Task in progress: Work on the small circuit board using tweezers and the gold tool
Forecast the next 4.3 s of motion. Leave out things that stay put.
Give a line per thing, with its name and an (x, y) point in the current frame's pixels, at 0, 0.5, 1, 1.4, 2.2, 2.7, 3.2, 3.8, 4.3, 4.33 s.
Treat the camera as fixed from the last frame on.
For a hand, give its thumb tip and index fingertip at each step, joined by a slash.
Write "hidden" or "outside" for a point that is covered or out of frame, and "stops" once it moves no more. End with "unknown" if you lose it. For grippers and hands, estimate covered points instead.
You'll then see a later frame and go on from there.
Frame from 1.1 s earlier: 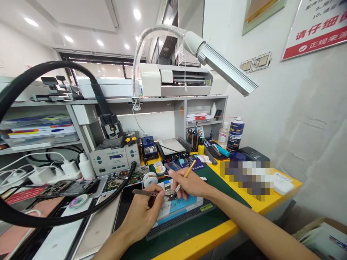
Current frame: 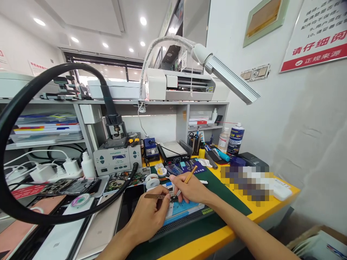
metal tweezers: (155, 196) (154, 198) (150, 208) (149, 207) (150, 208) stops
right hand: (169, 176)/(175, 196) (169, 177)/(175, 196) (168, 181)/(177, 195) stops

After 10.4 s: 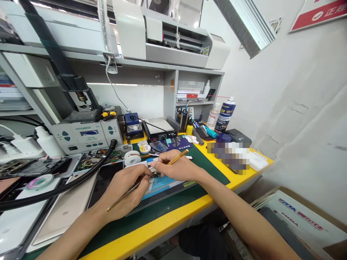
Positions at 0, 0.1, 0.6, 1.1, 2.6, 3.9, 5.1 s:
metal tweezers: (125, 195) (126, 193) (126, 188) (125, 187) (127, 188) (124, 180) (121, 183)
gold-handled precision tool: (175, 159) (175, 159) (176, 156) (176, 156) (175, 156) (175, 155) (175, 150)
left hand: (148, 176)/(151, 181) (148, 176)/(150, 181) (145, 175)/(147, 182) (144, 177)/(147, 184) (144, 177)/(147, 183) (141, 177)/(143, 180) (143, 173)/(146, 176)
right hand: (152, 164)/(162, 173) (152, 164)/(162, 173) (151, 161)/(160, 171) (152, 159)/(161, 169) (152, 158)/(162, 169) (151, 161)/(164, 172) (153, 153)/(162, 165)

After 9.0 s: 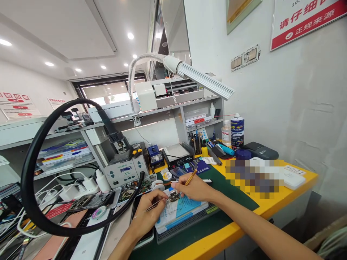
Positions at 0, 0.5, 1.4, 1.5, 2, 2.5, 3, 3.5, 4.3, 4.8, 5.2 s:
left hand: (165, 199)/(168, 203) (164, 197)/(166, 202) (166, 196)/(168, 200) (165, 196)/(167, 201) (165, 199)/(168, 203) (165, 196)/(167, 201) (165, 198)/(167, 202) (163, 193)/(166, 191) (165, 203)/(166, 205) (166, 203)/(168, 205) (166, 201)/(168, 202)
right hand: (172, 184)/(183, 193) (173, 180)/(182, 189) (174, 179)/(184, 188) (175, 179)/(185, 187) (175, 180)/(186, 188) (172, 183)/(185, 191) (173, 178)/(185, 191) (174, 177)/(180, 189) (174, 194)/(177, 194) (174, 194)/(178, 195) (176, 190)/(178, 191)

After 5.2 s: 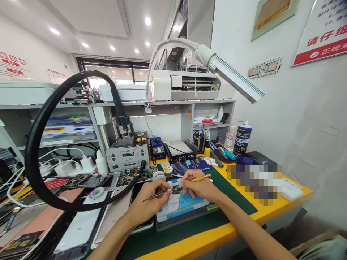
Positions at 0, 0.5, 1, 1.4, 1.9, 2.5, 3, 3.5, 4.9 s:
metal tweezers: (155, 196) (156, 194) (156, 196) (158, 198) (159, 203) stops
left hand: (170, 192)/(172, 193) (172, 190)/(176, 191) (172, 191)/(174, 195) (173, 191)/(174, 197) (173, 193)/(174, 198) (173, 194)/(174, 199) (173, 194)/(174, 200) stops
right hand: (181, 183)/(183, 185) (181, 182)/(184, 184) (181, 182)/(184, 184) (181, 183)/(184, 184) (182, 184)/(184, 185) (182, 184)/(184, 184) (182, 184)/(184, 185) (184, 185)/(186, 185) (184, 190)/(185, 189)

